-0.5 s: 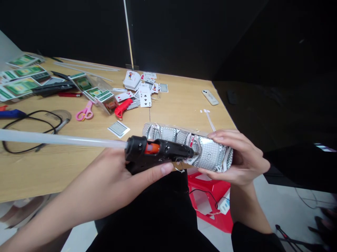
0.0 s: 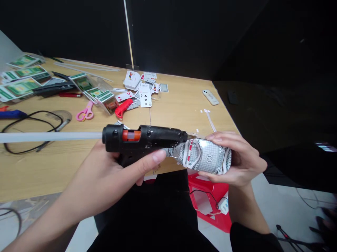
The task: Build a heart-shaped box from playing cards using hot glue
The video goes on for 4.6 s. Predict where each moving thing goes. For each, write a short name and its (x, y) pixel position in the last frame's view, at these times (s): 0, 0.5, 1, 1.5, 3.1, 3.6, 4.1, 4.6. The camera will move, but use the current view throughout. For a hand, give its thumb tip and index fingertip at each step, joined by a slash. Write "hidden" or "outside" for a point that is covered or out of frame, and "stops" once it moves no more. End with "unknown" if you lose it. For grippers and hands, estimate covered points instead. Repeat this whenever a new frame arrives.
black hot glue gun: (142, 140) (147, 143) (156, 153) (119, 149) (137, 140) (146, 117) (153, 119) (156, 119)
heart-shaped playing card box: (197, 154) (199, 154) (190, 146) (192, 140) (196, 130) (185, 130) stops
left hand: (164, 151)/(155, 169) (165, 155)/(161, 166) (171, 163)/(164, 174) (143, 162)/(122, 187) (160, 142)/(153, 142) (178, 134)/(151, 128) (179, 134)/(152, 119) (178, 132)/(155, 116)
right hand: (194, 171)/(217, 139) (195, 172)/(220, 139) (194, 167)/(219, 136) (194, 158)/(216, 130) (184, 135)/(189, 117) (174, 140)/(189, 117) (175, 140)/(180, 126) (175, 139)/(179, 126)

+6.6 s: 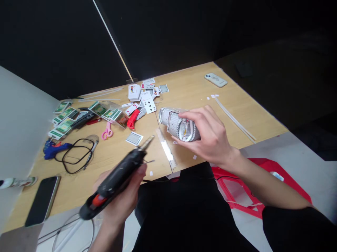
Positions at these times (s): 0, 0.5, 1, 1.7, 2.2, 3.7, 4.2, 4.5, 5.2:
black hot glue gun: (118, 178) (163, 156) (165, 154) (165, 154) (163, 155) (164, 158) (164, 161) (164, 163) (163, 158)
heart-shaped playing card box: (180, 125) (181, 126) (181, 125) (181, 125) (182, 125) (188, 118) stops
left hand: (144, 162)/(141, 177) (171, 158)/(163, 153) (176, 157)/(166, 155) (175, 156)/(160, 163) (173, 156)/(158, 167) (173, 160)/(155, 176) (172, 163)/(155, 179) (174, 164)/(157, 179) (172, 160)/(156, 175)

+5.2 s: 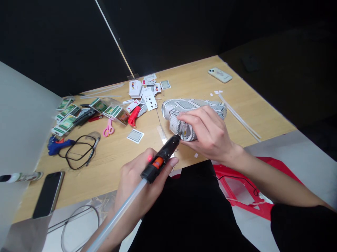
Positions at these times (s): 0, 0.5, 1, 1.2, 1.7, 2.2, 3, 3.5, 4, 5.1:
black hot glue gun: (163, 157) (161, 153) (162, 155) (163, 158) (157, 159) (161, 154) (165, 162) (163, 164) (161, 158) (161, 177)
heart-shaped playing card box: (188, 118) (185, 123) (184, 122) (188, 118) (184, 122) (185, 123) (189, 119) (188, 119) (185, 123) (181, 129)
left hand: (172, 159)/(156, 174) (171, 156)/(157, 168) (172, 157)/(156, 171) (172, 161)/(156, 176) (169, 159)/(156, 173) (172, 156)/(159, 169) (174, 164)/(158, 180) (173, 165)/(157, 181) (171, 159)/(156, 173) (173, 175)/(158, 186)

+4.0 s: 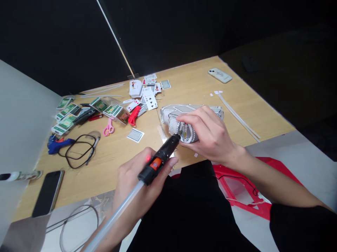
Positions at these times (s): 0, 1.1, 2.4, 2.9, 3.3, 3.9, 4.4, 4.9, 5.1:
black hot glue gun: (161, 157) (161, 175) (91, 146) (82, 87) (113, 63) (137, 85) (144, 92) stops
heart-shaped playing card box: (185, 122) (181, 128) (187, 127) (198, 127) (201, 125) (162, 120) stops
left hand: (171, 158)/(156, 172) (173, 174)/(158, 185) (128, 145)/(128, 146) (124, 91)/(117, 110) (141, 72)/(139, 82) (154, 94)/(148, 102) (150, 98)/(156, 107) (152, 104)/(155, 111) (151, 107)/(155, 109)
right hand: (178, 135)/(175, 121) (179, 139)/(180, 121) (200, 111)/(208, 96) (211, 98)/(210, 101) (198, 101)/(201, 104) (168, 96)/(172, 96) (148, 104)/(148, 97) (153, 103)/(146, 106) (152, 107)/(149, 109)

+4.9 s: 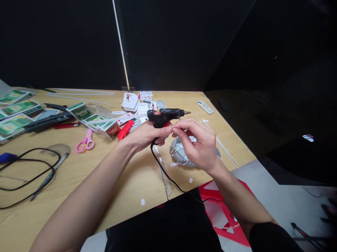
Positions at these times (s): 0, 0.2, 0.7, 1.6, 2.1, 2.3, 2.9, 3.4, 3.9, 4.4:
black hot glue gun: (164, 116) (164, 117) (156, 110) (144, 106) (148, 109) (149, 110) (147, 108) (154, 105) (155, 107) (151, 104)
heart-shaped playing card box: (191, 151) (191, 151) (191, 151) (191, 151) (191, 151) (187, 148) (175, 147) (192, 141) (198, 136) (197, 134)
left hand: (176, 131)/(168, 134) (176, 134)/(169, 132) (172, 125)/(168, 126) (160, 115)/(152, 120) (159, 119)/(151, 123) (160, 119)/(150, 125) (160, 118)/(151, 123) (173, 119)/(167, 115) (177, 117)/(169, 114) (174, 117)/(166, 111)
right hand: (176, 129)/(171, 131) (175, 133)/(172, 135) (196, 126)/(197, 133) (171, 150)/(168, 150) (183, 138)/(182, 135) (176, 135)/(181, 136) (187, 158)/(188, 143) (199, 157)/(205, 137) (206, 156)/(208, 127) (206, 153)/(204, 136)

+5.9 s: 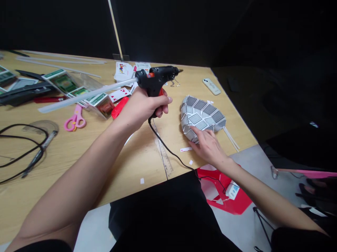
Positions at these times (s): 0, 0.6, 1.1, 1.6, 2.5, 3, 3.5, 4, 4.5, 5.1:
black hot glue gun: (157, 78) (176, 94) (185, 106) (186, 106) (187, 107) (188, 108) (189, 110) (187, 112) (183, 111) (180, 112)
heart-shaped playing card box: (201, 119) (216, 119) (214, 105) (215, 104) (214, 103) (216, 100) (217, 100) stops
left hand: (174, 102)/(168, 102) (191, 106)/(177, 120) (203, 121)/(187, 127) (206, 119)/(193, 115) unknown
right hand: (193, 141)/(189, 126) (214, 134)/(229, 113) (214, 131)/(240, 106) (211, 131)/(240, 104) (212, 130)/(241, 104) (213, 129)/(246, 103) stops

